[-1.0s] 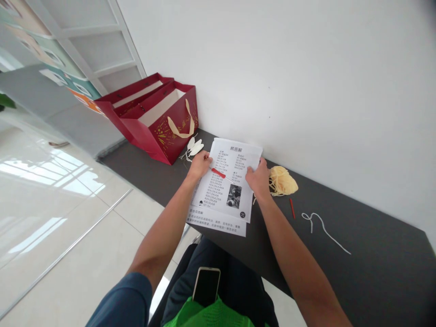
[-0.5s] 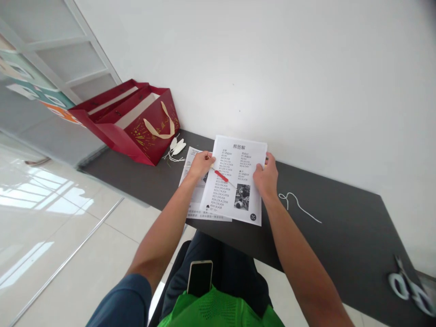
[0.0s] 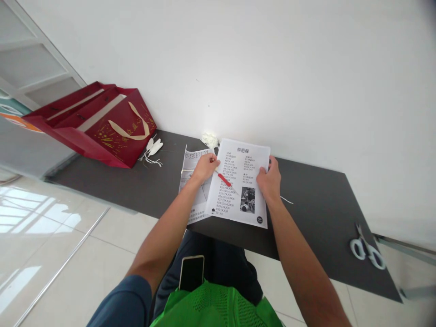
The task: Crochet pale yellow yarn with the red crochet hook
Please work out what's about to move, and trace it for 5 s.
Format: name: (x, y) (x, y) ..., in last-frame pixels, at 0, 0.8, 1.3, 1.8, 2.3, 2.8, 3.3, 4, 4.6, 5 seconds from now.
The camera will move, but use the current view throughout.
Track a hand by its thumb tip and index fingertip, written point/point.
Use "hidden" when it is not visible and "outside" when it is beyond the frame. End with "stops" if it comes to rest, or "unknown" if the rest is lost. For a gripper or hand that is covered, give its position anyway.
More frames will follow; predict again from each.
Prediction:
printed pattern sheets: (240, 183) (210, 179) (199, 187) (198, 190) (218, 183) (241, 181) (251, 181) (249, 174) (271, 182) (274, 193)
red crochet hook: (223, 179) (195, 180) (178, 183) (179, 183) (197, 177) hidden hidden (206, 177) stops
left hand: (219, 162)/(218, 163) (188, 164)/(189, 164) (173, 169)/(178, 164) (176, 169)/(179, 165) (196, 158)/(194, 158) (218, 162)/(218, 167) (229, 163)/(232, 162) (227, 160)/(230, 158) (240, 174)/(247, 170) (237, 174)/(245, 173)
right hand: (262, 169)/(268, 155) (230, 160)/(234, 147) (216, 167)/(216, 161) (216, 164)/(215, 165) (239, 164)/(239, 160) (261, 167)/(260, 162) (274, 169)/(276, 168) (270, 170)/(272, 169) (291, 179)/(290, 176) (295, 189)/(298, 182)

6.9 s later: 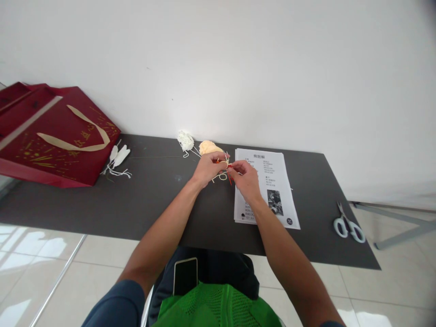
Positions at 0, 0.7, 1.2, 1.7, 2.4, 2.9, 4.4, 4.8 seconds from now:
red crochet hook: (230, 165) (227, 174) (239, 161) stops
small pale yellow crochet piece: (223, 164) (216, 167) (223, 163) (225, 168) (225, 170) (228, 171) stops
left hand: (229, 166)/(230, 162) (223, 162)/(222, 163) (226, 159)/(227, 158) (230, 168)/(229, 156) (230, 170)/(229, 156) (220, 168)/(225, 151) (226, 171)/(230, 165) (227, 165)/(229, 165)
right hand: (228, 168)/(230, 167) (230, 165)/(230, 165) (233, 161)/(233, 159) (235, 159)/(233, 163) (229, 164)/(232, 162) (229, 164)/(234, 164) (236, 159)/(234, 163) (232, 161)/(232, 164)

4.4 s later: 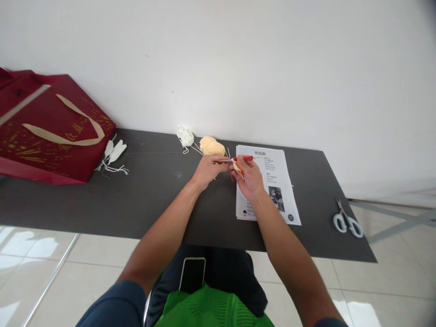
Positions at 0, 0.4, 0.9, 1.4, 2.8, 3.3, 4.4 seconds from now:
left hand: (228, 167)/(232, 161) (230, 161)/(231, 161) (224, 166)/(225, 161) (232, 164)/(230, 162) (220, 165)/(222, 157) (219, 162)/(218, 157) (216, 160)/(220, 162)

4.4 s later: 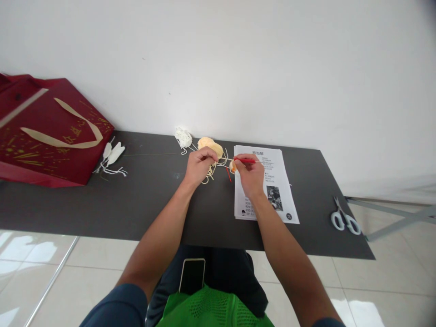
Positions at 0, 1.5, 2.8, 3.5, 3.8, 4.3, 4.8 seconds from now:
red crochet hook: (244, 161) (239, 161) (224, 170) (224, 177) stops
pale yellow yarn ball: (210, 145) (210, 145) (233, 149) (229, 150) (235, 145) stops
small pale yellow crochet piece: (232, 167) (227, 168) (215, 178) stops
left hand: (214, 160)/(217, 162) (228, 165)/(224, 147) (218, 173)/(216, 160) (221, 178)/(222, 180) (211, 157)/(215, 157) (204, 153)/(209, 154) (186, 156)/(190, 150)
right hand: (235, 160)/(238, 158) (231, 160)/(233, 160) (237, 154)/(240, 151) (230, 163)/(224, 155) (233, 164)/(226, 161) (235, 165)/(233, 159) (234, 166)/(232, 168)

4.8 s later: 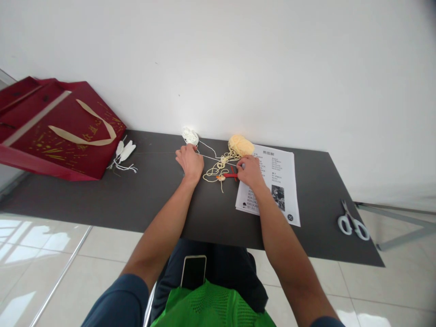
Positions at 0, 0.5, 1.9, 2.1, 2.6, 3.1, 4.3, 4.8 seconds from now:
left hand: (193, 155)/(196, 149) (229, 162)/(229, 165) (222, 158)/(227, 159) (231, 163)/(234, 164) (218, 151)/(221, 153) (202, 156)/(206, 146) (190, 152)/(191, 145) (216, 155)/(219, 159)
right hand: (239, 166)/(237, 169) (234, 165)/(231, 161) (240, 170)/(238, 170) (241, 166)/(238, 169) (244, 163)/(237, 157) (237, 165)/(234, 167) (231, 164)/(228, 166) (229, 164)/(227, 167)

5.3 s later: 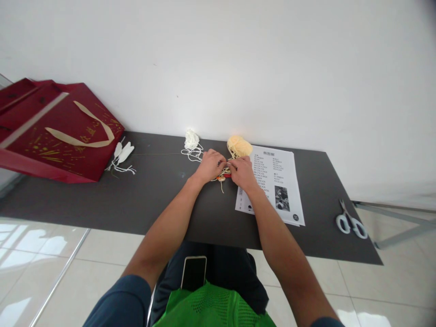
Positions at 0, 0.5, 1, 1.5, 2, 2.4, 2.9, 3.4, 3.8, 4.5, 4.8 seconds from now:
red crochet hook: (228, 175) (228, 175) (228, 175) (228, 175) (228, 175) (233, 177) (243, 167) (251, 160) (241, 154) (245, 154) (253, 154)
small pale yellow crochet piece: (221, 179) (221, 179) (221, 179) (221, 179) (221, 179) (224, 174) (227, 167) (231, 160) (223, 161) (229, 164) (232, 159)
left hand: (224, 162)/(226, 165) (211, 155)/(216, 156) (219, 162)/(223, 161) (192, 156)/(193, 152) (193, 156)/(195, 155) (223, 177)/(225, 176) (226, 164)/(228, 165) (237, 162)/(230, 148) (230, 157)/(225, 152) (230, 155)/(230, 158) (222, 152)/(223, 156)
right hand: (228, 164)/(226, 166) (230, 164)/(228, 165) (229, 164)/(227, 165) (233, 163)/(230, 165) (230, 166)/(225, 161) (236, 178)/(233, 176) (244, 166)/(240, 166) (249, 162)/(249, 162) (251, 157)/(250, 150) (235, 156)/(237, 158) (242, 153)/(244, 157)

